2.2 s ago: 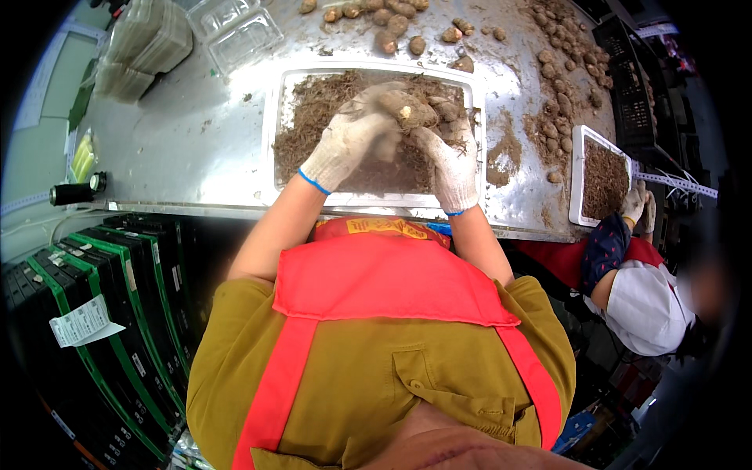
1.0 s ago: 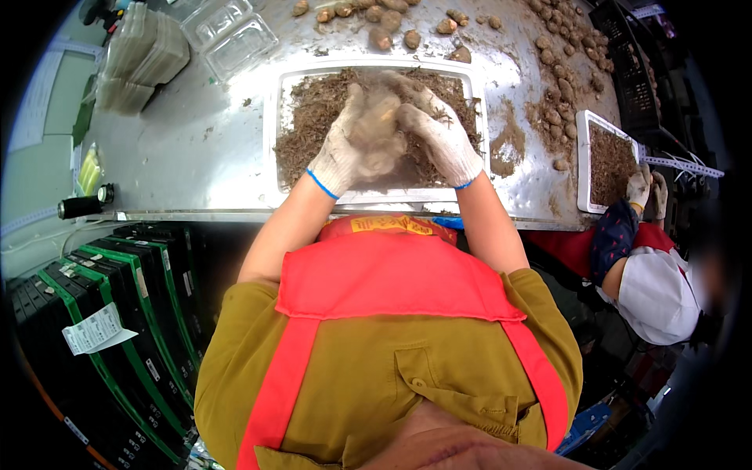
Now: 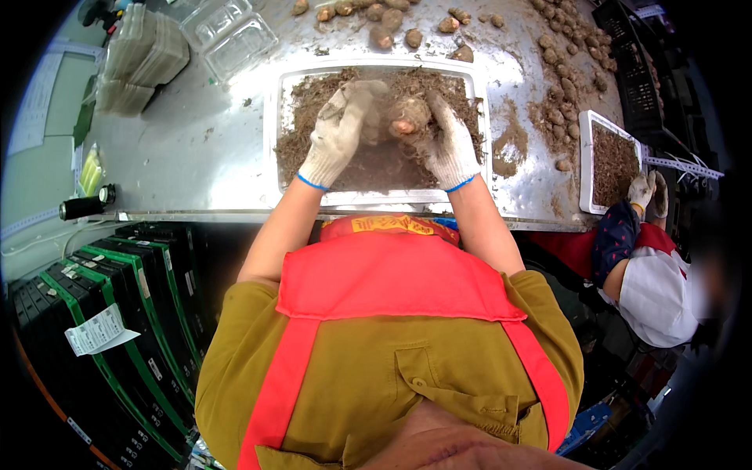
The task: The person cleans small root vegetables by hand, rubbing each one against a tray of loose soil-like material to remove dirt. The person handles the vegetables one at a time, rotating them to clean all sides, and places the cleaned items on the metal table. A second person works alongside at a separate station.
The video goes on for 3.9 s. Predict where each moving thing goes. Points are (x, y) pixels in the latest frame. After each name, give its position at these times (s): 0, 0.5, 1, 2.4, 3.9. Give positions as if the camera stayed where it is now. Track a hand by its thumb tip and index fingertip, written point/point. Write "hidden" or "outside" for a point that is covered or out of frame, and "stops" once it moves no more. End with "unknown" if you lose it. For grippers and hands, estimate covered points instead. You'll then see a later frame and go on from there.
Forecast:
brown taro root: (408, 119) (404, 128) (397, 126) (390, 102) (393, 105)
left hand: (374, 101)/(381, 93) (373, 115)/(380, 99) (386, 122)/(393, 100) (353, 97)/(393, 97) (373, 111)/(396, 92)
right hand: (434, 95)/(417, 92) (424, 101)/(400, 105) (425, 95)/(411, 102) (426, 99)/(426, 92) (425, 106)/(418, 91)

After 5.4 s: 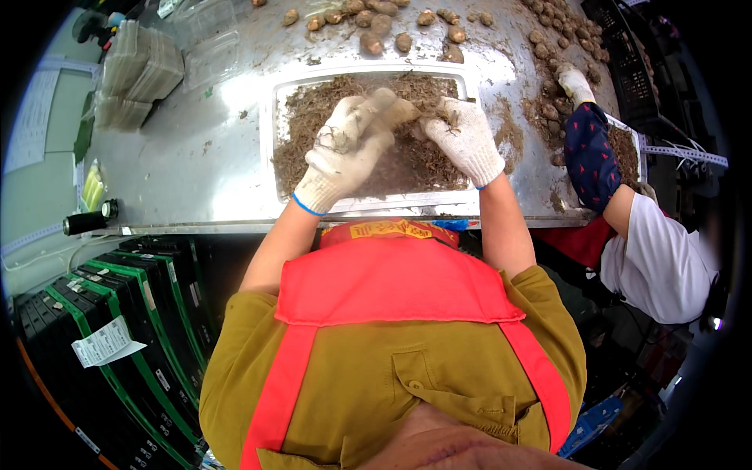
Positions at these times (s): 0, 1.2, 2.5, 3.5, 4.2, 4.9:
brown taro root: (397, 113) (401, 139) (354, 24) (347, 7) stops
brown taro root: hidden hidden hidden (548, 114) (455, 109) (411, 109)
left hand: (388, 140)/(389, 99) (383, 154)/(399, 116) (355, 18)/(362, 23) (413, 59)/(416, 66) (443, 107)/(449, 87) (393, 112)/(385, 87)
right hand: (424, 123)/(434, 124) (420, 148)/(411, 156) (470, 138)/(476, 148) (558, 122)/(559, 122) (464, 122)/(459, 119) (426, 134)/(425, 119)

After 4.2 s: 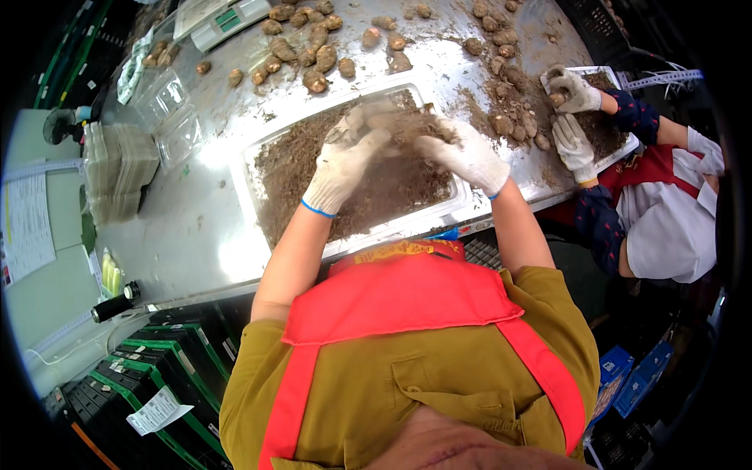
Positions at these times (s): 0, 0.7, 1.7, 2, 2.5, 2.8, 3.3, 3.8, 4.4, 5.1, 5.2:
brown taro root: (409, 127) (360, 147) (342, 168) (351, 177) (342, 161) (335, 147) (334, 157) (363, 142) hidden hidden hidden
left hand: (391, 133)/(393, 108) (339, 161)/(327, 135) (325, 157)/(331, 144) (327, 157)/(333, 146) (315, 151)/(324, 133) (322, 164)/(320, 131) (330, 172)/(334, 154) (342, 172)/(317, 131) (337, 165)/(343, 163) (363, 166)/(367, 164) (361, 166)/(365, 163)
right hand: (420, 139)/(418, 134) (384, 165)/(381, 148) (345, 182)/(346, 162) (339, 145)/(345, 143) (349, 169)/(345, 138) (351, 165)/(347, 127) (343, 186)/(342, 141) (374, 161)/(368, 131) (626, 18)/(601, 10) (527, 91)/(532, 92) (517, 82)/(525, 78)

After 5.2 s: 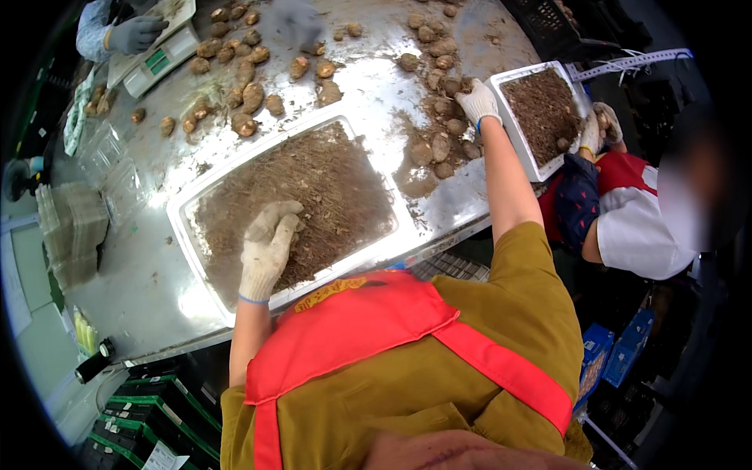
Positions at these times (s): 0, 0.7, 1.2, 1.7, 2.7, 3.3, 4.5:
hairy brown taro root: (459, 87) (372, 135) (424, 143) (460, 104) hidden hidden hidden
large pink-tipped taro root: hidden hidden hidden hidden (422, 63) (303, 200) (278, 215)
left hand: (295, 217)/(299, 211) (319, 196)/(323, 186) (286, 209)/(289, 193) (293, 213)/(300, 207) (307, 197)/(310, 181) (296, 227)/(283, 188) (274, 225)/(273, 195)
right hand: (457, 92)/(465, 86) (389, 135)/(375, 117) (447, 124)/(432, 116) (452, 105)/(451, 110) (430, 68)/(426, 65) (336, 168)/(324, 172) (300, 198)/(296, 190)

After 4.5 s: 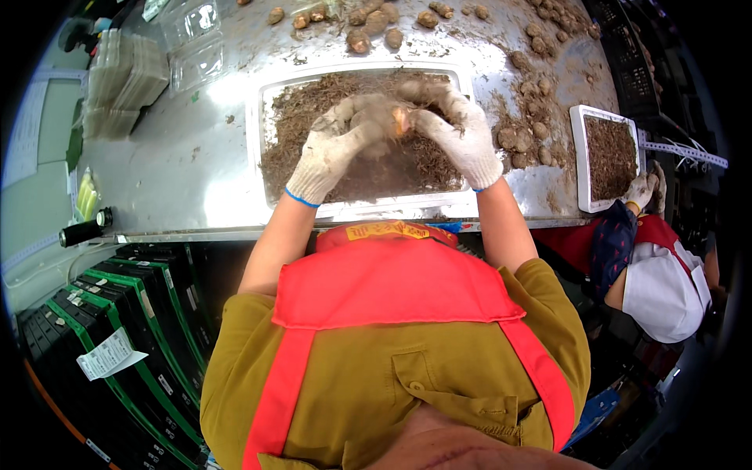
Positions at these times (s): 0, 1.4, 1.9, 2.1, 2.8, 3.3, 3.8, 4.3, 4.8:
large pink-tipped taro root: (385, 120) (374, 113) (367, 118) (366, 122) (373, 126) (380, 137) (380, 147) (379, 142) (374, 135)
left hand: (379, 126)/(381, 104) (370, 115)/(365, 92) (369, 123)/(362, 92) (380, 138)/(370, 94) (384, 158)/(362, 83) (391, 171)/(366, 82) (391, 173)/(374, 84) (387, 178)/(371, 87) (388, 173)/(366, 86)
right hand: (420, 110)/(414, 105) (386, 126)/(394, 98) (404, 109)/(402, 101) (383, 121)/(394, 111) (398, 101)/(405, 97) (383, 99)/(386, 93) (403, 91)/(404, 89) (415, 94)/(410, 94) (400, 131)/(392, 103)

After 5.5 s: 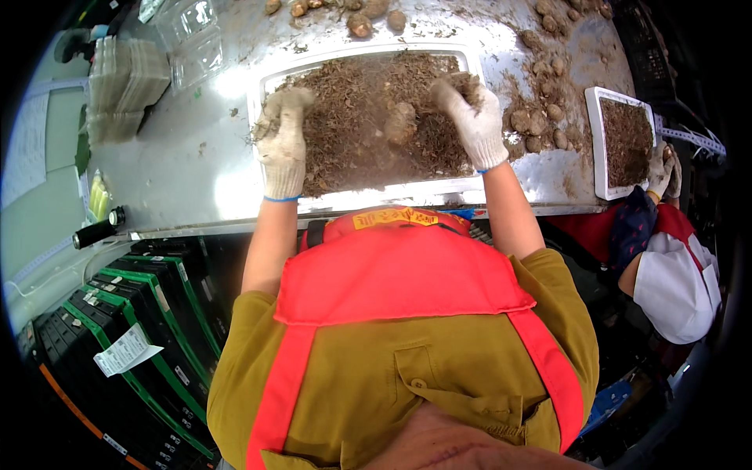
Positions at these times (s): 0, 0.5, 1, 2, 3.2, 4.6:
large pink-tipped taro root: (401, 122) (420, 110) (384, 112) (373, 111) (381, 96) (381, 82)
left hand: (305, 96)/(308, 92) (379, 136)/(367, 93) (399, 137)/(380, 87) (396, 133)/(360, 65) (385, 118)/(360, 63) (335, 76)/(385, 86)
right hand: (442, 85)/(436, 82) (442, 91)/(432, 83) (410, 110)/(406, 88) (403, 97)/(401, 72) (410, 78)/(410, 64) (437, 67)/(431, 76)

